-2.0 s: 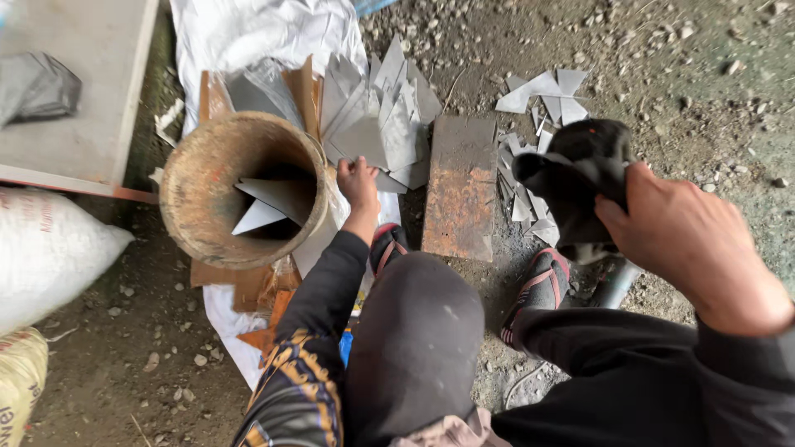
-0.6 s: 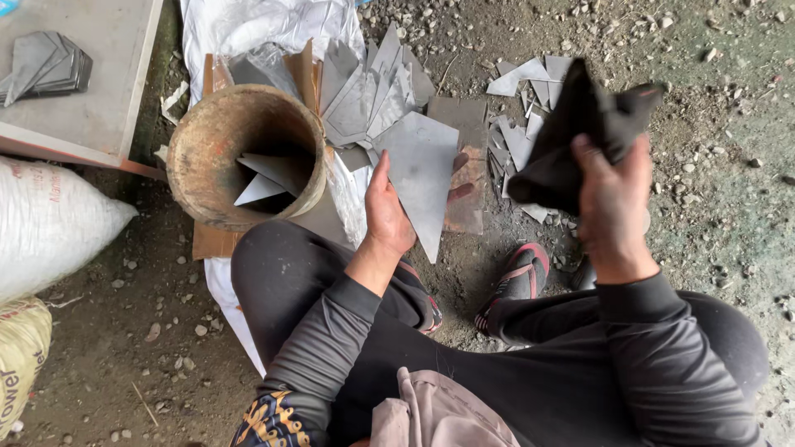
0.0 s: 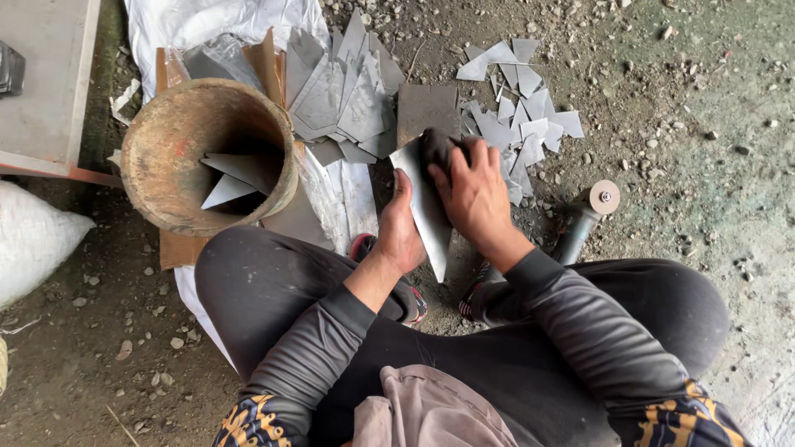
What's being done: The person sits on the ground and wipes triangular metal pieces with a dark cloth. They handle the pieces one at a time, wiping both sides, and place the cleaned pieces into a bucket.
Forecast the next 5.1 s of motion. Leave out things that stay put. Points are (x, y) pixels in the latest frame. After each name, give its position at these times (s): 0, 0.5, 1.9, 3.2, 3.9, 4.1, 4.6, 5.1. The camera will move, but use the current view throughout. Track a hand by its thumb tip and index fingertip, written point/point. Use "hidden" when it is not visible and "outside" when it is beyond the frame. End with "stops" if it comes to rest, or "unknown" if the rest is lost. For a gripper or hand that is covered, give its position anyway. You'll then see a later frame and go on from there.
dark cloth: (437, 151) (418, 175) (421, 176) (431, 174) (469, 163) (502, 147) (470, 175) (497, 174)
triangular metal piece: (422, 199) (414, 190) (421, 195) (425, 208) (422, 194) (412, 186) (421, 185) (447, 191)
left hand: (396, 175)/(439, 163) (381, 173)/(426, 165) (371, 170)/(417, 142) (432, 224)/(440, 186) (413, 227)/(406, 152) (407, 213)/(391, 135) (419, 181)/(408, 139) (427, 239)/(467, 205)
right hand: (430, 174)/(449, 158) (418, 197)/(430, 175) (417, 194)/(424, 166) (433, 174)/(450, 155) (471, 153)/(483, 136) (501, 135)/(518, 132) (466, 158)/(470, 143) (488, 157)/(493, 144)

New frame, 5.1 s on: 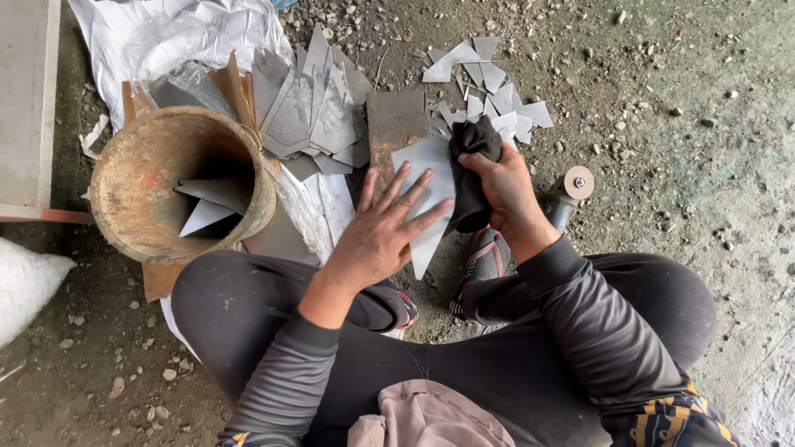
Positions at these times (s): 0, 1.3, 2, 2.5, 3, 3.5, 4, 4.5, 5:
dark cloth: (472, 171) (464, 168) (437, 192) (441, 179) (432, 183) (413, 186) (493, 149) (479, 169) (462, 172)
triangular metal piece: (425, 192) (390, 187) (383, 177) (352, 179) (406, 227) (403, 234) (303, 188) (188, 186) (216, 184)
left hand: (409, 241)/(443, 205) (338, 185)/(357, 155) (347, 196)/(357, 140) (313, 168)/(362, 152) (390, 227)/(430, 209) (392, 219)/(429, 213) (280, 193)/(312, 167) (172, 179)/(174, 178) (164, 133)/(161, 133)
right hand: (462, 155)/(466, 142) (478, 133)/(484, 143) (454, 165)/(439, 168) (441, 170)/(459, 148) (430, 172)/(433, 140) (423, 201)/(423, 174) (505, 134)/(524, 129) (478, 148)/(498, 135) (459, 155)/(477, 139)

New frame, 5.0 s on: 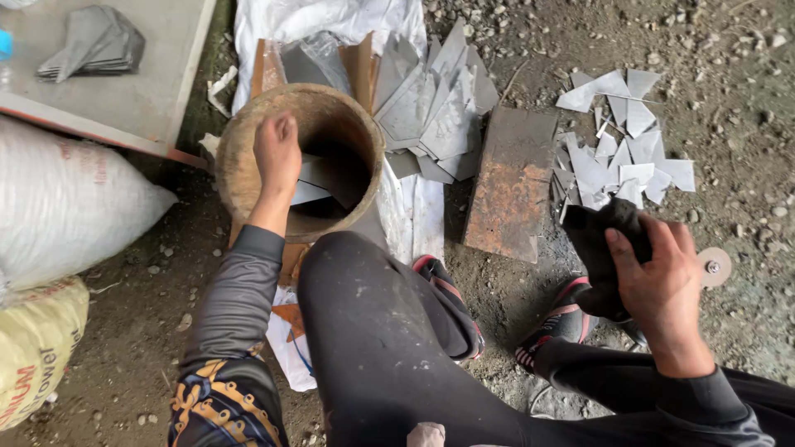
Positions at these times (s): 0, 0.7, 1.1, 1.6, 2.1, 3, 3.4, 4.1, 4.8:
dark cloth: (606, 252) (601, 243) (591, 243) (588, 244) (590, 240) (583, 273) (530, 264) (505, 297) (614, 265)
triangular metal piece: hidden (397, 108) (400, 107) (402, 112) (401, 120) (503, 222) (512, 264) (534, 255) (560, 297)
left hand: (292, 119)/(287, 116) (407, 133)/(378, 116) (407, 120)/(371, 103) (409, 122)/(375, 111) (394, 108)/(379, 100) (475, 188)/(549, 204) (491, 242)/(545, 233) (502, 234)/(564, 228) (534, 304)/(571, 268)
right hand: (612, 233)/(639, 220) (613, 225)/(632, 212) (602, 225)/(621, 215) (598, 226)/(617, 217) (602, 223)/(620, 212) (594, 287)/(629, 252) (520, 284)/(537, 255) (506, 320)/(508, 289) (624, 258)/(647, 235)

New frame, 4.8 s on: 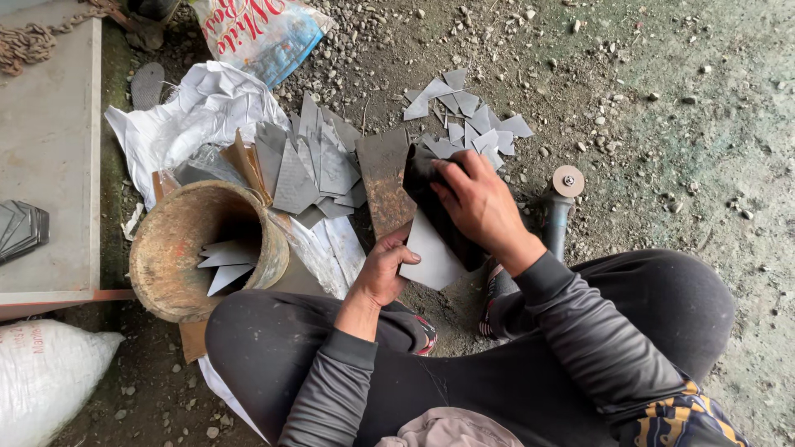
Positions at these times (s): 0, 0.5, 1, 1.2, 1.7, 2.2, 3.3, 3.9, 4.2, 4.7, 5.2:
dark cloth: (435, 196) (450, 191) (444, 198) (458, 198) (381, 236) (382, 233) (390, 231) (505, 153) (511, 161) (495, 177) (486, 192)
triangular metal piece: (432, 242) (433, 233) (433, 242) (418, 242) (395, 220) (396, 218) (397, 234) (379, 240) (292, 226) (210, 244) (256, 253)
small stack of metal pieces: (229, 264) (229, 264) (229, 264) (229, 264) (229, 264) (229, 264) (229, 264) (229, 264) (229, 264) (229, 264) (259, 256)
left hand: (414, 256)/(430, 218) (411, 242)/(423, 211) (433, 241)/(413, 203) (408, 225)/(438, 211) (371, 224)/(420, 206) (366, 222)/(413, 199) (369, 227)/(417, 210) (351, 220)/(391, 211) (269, 213)/(277, 204) (194, 253)/(189, 251) (249, 269)/(234, 239)
right hand: (438, 188)/(442, 166) (453, 189)/(465, 162) (442, 187)/(454, 165) (472, 160)/(470, 154) (384, 248)/(393, 224) (387, 249)/(397, 232) (392, 241)/(399, 218) (518, 122)/(529, 134) (522, 129)/(537, 141) (496, 152)/(514, 155) (483, 176)/(503, 171)

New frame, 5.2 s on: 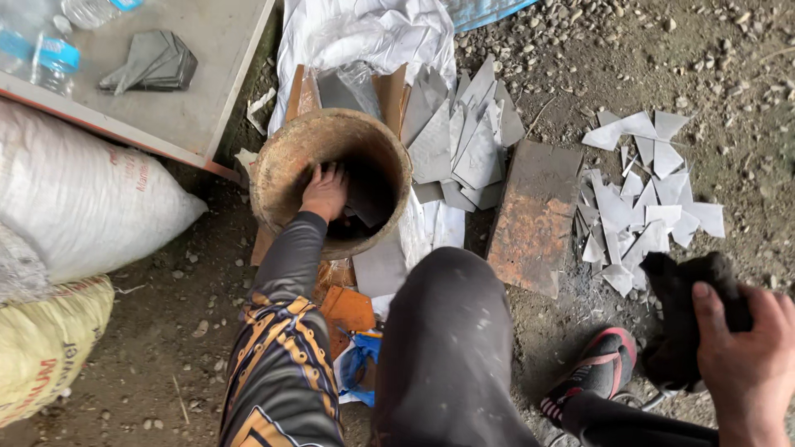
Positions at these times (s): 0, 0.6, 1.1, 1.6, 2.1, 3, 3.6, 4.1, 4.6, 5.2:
dark cloth: (686, 313) (647, 303) (636, 300) (627, 302) (629, 292) (630, 277) (644, 258) (549, 294) (596, 271) (702, 262)
triangular metal piece: (431, 149) (431, 149) (431, 149) (431, 149) (431, 149) (436, 149) (528, 164) (581, 272) (591, 320) (619, 367)
small stack of metal pieces: (360, 205) (357, 212) (354, 202) (355, 200) (344, 205) (324, 214) stops
left hand: (344, 211)/(344, 174) (337, 205)/(337, 197) (335, 206)/(338, 208) (346, 194)/(333, 192) (335, 176)/(328, 166) (438, 156)/(412, 135) (509, 161)/(510, 168) (534, 232)/(595, 239) (558, 254)/(609, 268) (584, 348)/(641, 326)
right hand: (700, 296)/(728, 303) (657, 283)/(687, 286) (645, 281)/(673, 282) (629, 280)/(659, 283) (632, 271)/(658, 272) (683, 248)/(661, 242) (702, 241)/(683, 228) (539, 319)/(562, 290) (590, 286)/(614, 285) (718, 251)/(737, 254)

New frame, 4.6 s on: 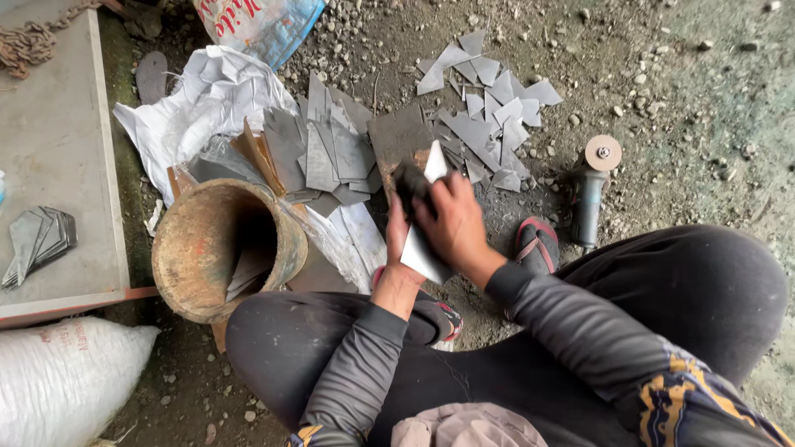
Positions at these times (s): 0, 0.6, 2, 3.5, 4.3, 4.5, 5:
dark cloth: (414, 189) (478, 140) (398, 223) (472, 174) (372, 232) (364, 265) (400, 200)
triangular metal piece: (426, 223) (435, 241) (390, 220) (406, 226) (410, 210) (410, 218) (417, 233)
left hand: (388, 193)/(433, 181) (419, 244)/(460, 206) (376, 221)/(399, 178) (403, 204)/(423, 202) (398, 212)/(434, 195) (384, 209)/(432, 192) (390, 211)/(437, 197)
right hand: (418, 201)/(431, 191) (479, 126)/(493, 120) (405, 237)/(409, 215) (477, 144)/(479, 143) (381, 262)/(381, 237) (388, 286)/(376, 262) (404, 209)/(414, 193)

